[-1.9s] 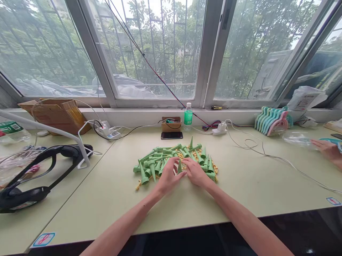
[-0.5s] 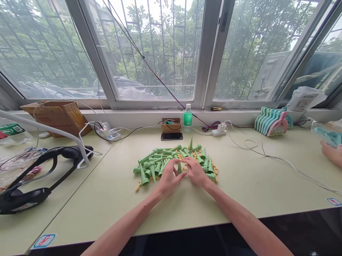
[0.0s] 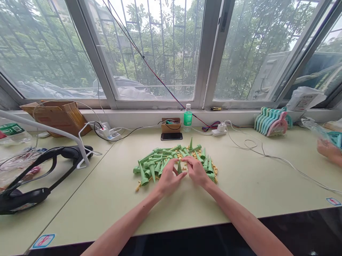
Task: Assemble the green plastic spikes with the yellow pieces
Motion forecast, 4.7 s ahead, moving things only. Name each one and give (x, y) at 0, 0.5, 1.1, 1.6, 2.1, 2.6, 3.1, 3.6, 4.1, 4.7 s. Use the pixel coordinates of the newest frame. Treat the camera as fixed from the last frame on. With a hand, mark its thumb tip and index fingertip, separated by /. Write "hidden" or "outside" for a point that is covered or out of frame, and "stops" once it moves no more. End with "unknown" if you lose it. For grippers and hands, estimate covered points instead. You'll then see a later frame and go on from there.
left hand: (185, 172)/(181, 160) (186, 172)/(183, 161) (186, 170)/(185, 162) (186, 171)/(186, 164) (187, 171)/(187, 165) (187, 172)/(187, 166) (185, 171)/(183, 166) (184, 170)/(183, 169) (184, 171)/(183, 171) (183, 171)/(183, 173)
right hand: (188, 162)/(180, 161) (187, 162)/(181, 162) (186, 162)/(181, 162) (187, 161)/(185, 157) (185, 160)/(183, 160) (184, 160)/(185, 161) (187, 158)/(186, 157) (188, 157)/(187, 161) stops

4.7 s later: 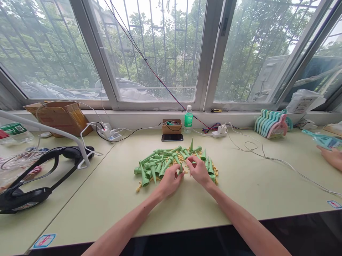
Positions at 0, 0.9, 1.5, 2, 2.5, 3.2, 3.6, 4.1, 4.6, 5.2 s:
green plastic spike: (181, 169) (180, 168) (178, 166) (177, 165) stops
small yellow plastic piece: (186, 161) (186, 162) (185, 162) (185, 162) (184, 163) (181, 164) stops
left hand: (183, 172)/(184, 174) (184, 171)/(182, 175) (184, 168)/(183, 172) (184, 168)/(182, 171) (181, 164)/(179, 166) (180, 164)/(178, 166) (180, 164)/(178, 166) (181, 165)/(179, 167) stops
right hand: (187, 160)/(187, 163) (186, 161)/(186, 165) (186, 162)/(185, 165) (185, 163)/(184, 166) (185, 163)/(184, 166) (184, 165)/(182, 170) (185, 165)/(183, 169) (184, 165)/(183, 170) (183, 166)/(183, 170) (182, 166)/(182, 170)

